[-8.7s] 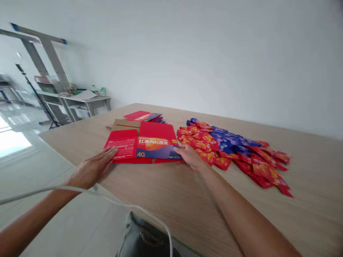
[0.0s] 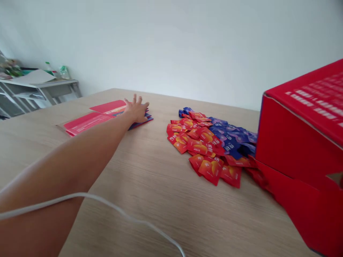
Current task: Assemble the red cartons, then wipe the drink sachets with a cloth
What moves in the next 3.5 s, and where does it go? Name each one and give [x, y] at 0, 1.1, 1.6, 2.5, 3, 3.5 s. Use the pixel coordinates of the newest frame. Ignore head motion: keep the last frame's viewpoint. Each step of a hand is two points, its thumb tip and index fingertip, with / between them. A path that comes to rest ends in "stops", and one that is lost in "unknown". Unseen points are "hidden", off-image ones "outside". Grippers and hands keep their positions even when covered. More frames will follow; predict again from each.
red printed carton: hidden hidden hidden [133, 103] [121, 101] [109, 100]
red printed carton: [107, 116] [117, 138] [116, 164] [118, 161] stops
stack of flat red cartons: [109, 120] [116, 147] [116, 176] [118, 171] stops
left hand: [148, 121]/[148, 104] [128, 126]/[124, 117] [133, 145]/[133, 124] [114, 99]/[107, 92] unknown

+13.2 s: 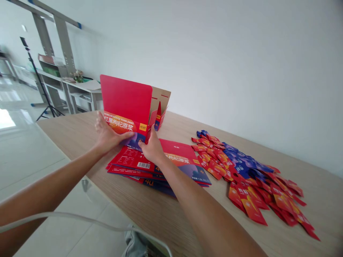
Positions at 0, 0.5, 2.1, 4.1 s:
red printed carton: [130, 116] [135, 115] [153, 112] [155, 111]
red printed carton: [163, 158] [163, 158] [163, 158] outside
left hand: [135, 133]/[101, 109] [150, 136]/[122, 114] [153, 126]/[142, 118] [288, 228]/[285, 196]
right hand: [138, 141]/[152, 121] [173, 180]/[179, 151] [224, 201]/[231, 182] unknown

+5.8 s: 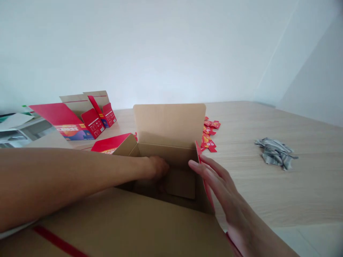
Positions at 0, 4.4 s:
red printed carton: [161, 182] [155, 195]
left hand: [163, 191]/[163, 180] [94, 187]/[119, 165]
right hand: [216, 211]/[200, 173] outside/[171, 195]

